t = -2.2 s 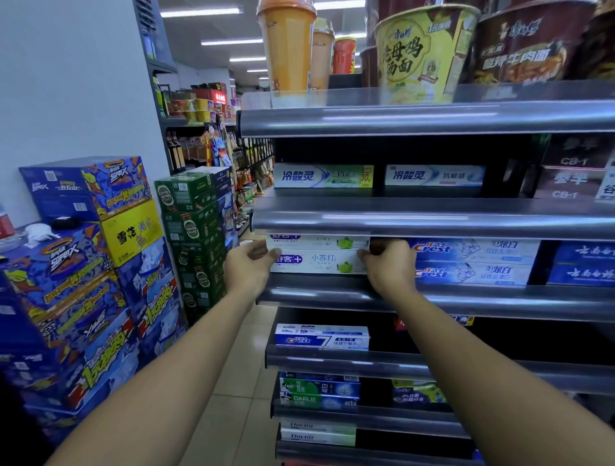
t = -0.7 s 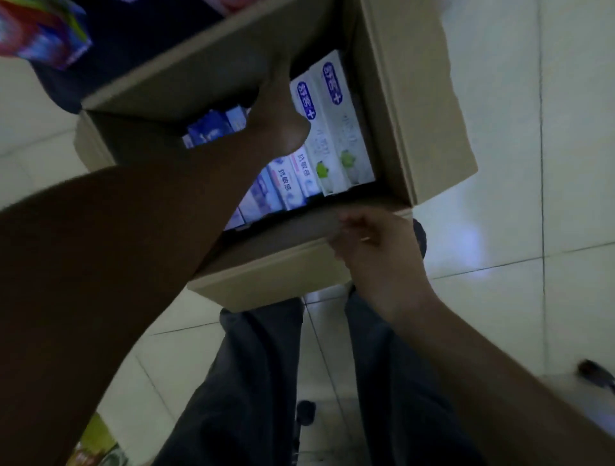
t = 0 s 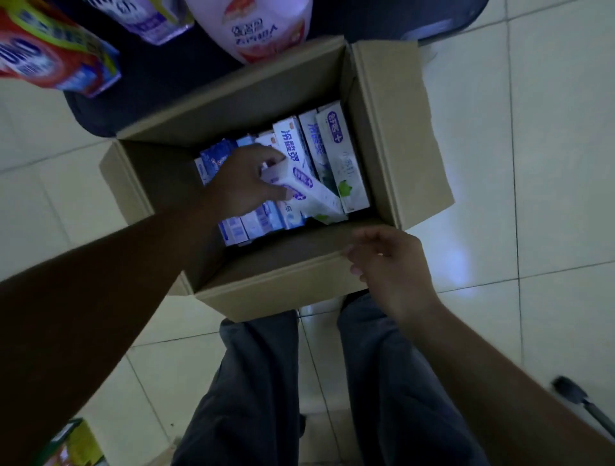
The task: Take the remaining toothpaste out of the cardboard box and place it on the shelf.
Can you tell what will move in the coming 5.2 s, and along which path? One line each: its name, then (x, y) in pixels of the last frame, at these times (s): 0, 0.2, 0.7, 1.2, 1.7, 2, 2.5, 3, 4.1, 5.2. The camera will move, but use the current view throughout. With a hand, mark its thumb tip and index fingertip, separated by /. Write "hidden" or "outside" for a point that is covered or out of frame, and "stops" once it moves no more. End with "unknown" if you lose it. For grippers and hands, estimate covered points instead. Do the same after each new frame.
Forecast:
white baking soda toothpaste box: (306, 192) (279, 195) (347, 200) (365, 240) (350, 246) hidden hidden hidden hidden hidden
white baking soda toothpaste box: (343, 158) (343, 158) (343, 158) (350, 164) (221, 171) hidden hidden hidden hidden hidden
left hand: (293, 197)/(287, 177) (244, 202)/(242, 176) (290, 135)/(307, 131) (339, 138)/(329, 109) (233, 183)/(201, 158) unknown
right hand: (349, 247)/(350, 236) (358, 231)/(375, 205) (377, 258)/(391, 245) (393, 291)/(406, 275) (396, 305)/(418, 281) unknown

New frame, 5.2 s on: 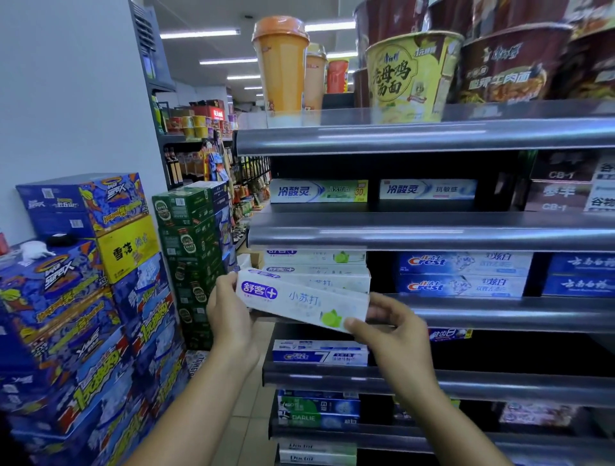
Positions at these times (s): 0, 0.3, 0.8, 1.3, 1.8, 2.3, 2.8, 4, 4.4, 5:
white baking soda toothpaste box: (336, 280) (336, 280) (336, 280) (303, 286) (313, 277) hidden hidden hidden hidden hidden
white baking soda toothpaste box: (302, 300) (315, 269) (315, 264) (315, 258) (312, 255) hidden hidden hidden hidden hidden
left hand: (239, 280)/(254, 281) (263, 271)/(267, 272) (267, 267)/(259, 256) (273, 268)/(258, 265) (270, 263)/(259, 260) outside outside outside outside outside
right hand: (348, 321)/(363, 298) (362, 274)/(367, 273) (361, 266)/(368, 256) (357, 265)/(364, 266) (356, 265)/(362, 272) outside outside outside outside outside

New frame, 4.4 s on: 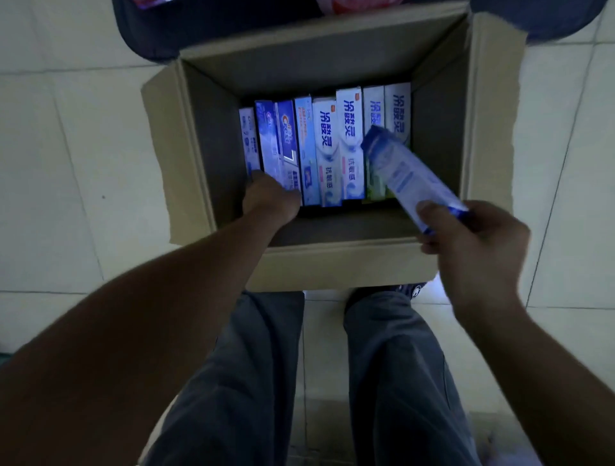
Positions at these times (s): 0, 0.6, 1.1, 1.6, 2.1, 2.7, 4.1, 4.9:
blue Crest whitening toothpaste box: (411, 180) (517, 124) hidden hidden hidden hidden hidden hidden
blue Crest whitening toothpaste box: (270, 144) (211, 169) hidden hidden hidden hidden hidden hidden
left hand: (298, 192)/(263, 180) (159, 213)/(182, 224) unknown
right hand: (424, 204)/(429, 222) outside/(558, 188) unknown

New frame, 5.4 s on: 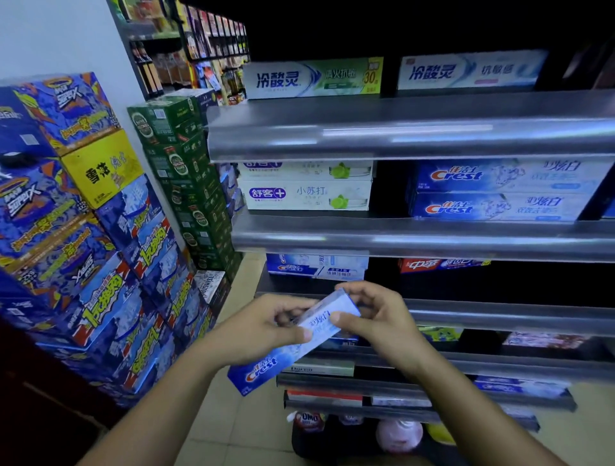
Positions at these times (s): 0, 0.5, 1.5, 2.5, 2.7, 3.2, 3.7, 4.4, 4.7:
blue Crest whitening toothpaste box: (294, 342) (315, 278) (314, 266) hidden hidden hidden hidden hidden hidden
left hand: (314, 332)/(330, 305) (282, 282)/(259, 265) (287, 270)/(279, 259) outside outside outside outside outside outside
right hand: (334, 317)/(336, 291) (355, 284)/(370, 269) (347, 268)/(358, 261) outside outside outside outside outside outside

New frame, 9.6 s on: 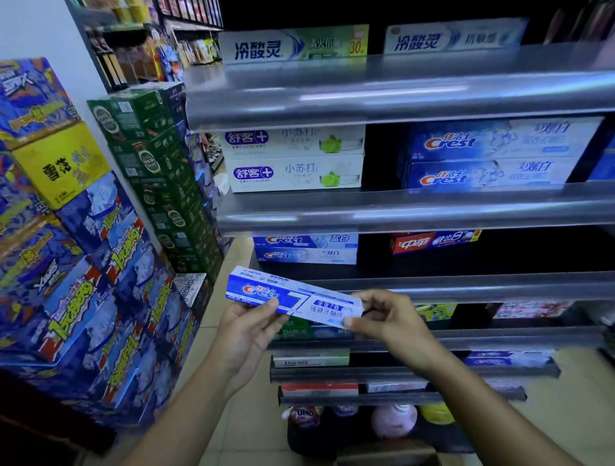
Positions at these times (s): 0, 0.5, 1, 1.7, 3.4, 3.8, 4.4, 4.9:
blue and white Crest 7 toothpaste box: (294, 299) (308, 254) (308, 265) (308, 260) hidden hidden hidden hidden
left hand: (276, 304)/(272, 291) (270, 258)/(262, 248) (277, 276)/(271, 245) (262, 273)/(245, 253) outside outside outside outside
right hand: (345, 323)/(345, 308) (351, 262)/(365, 248) (346, 272)/(355, 244) (375, 266)/(378, 247) outside outside outside outside

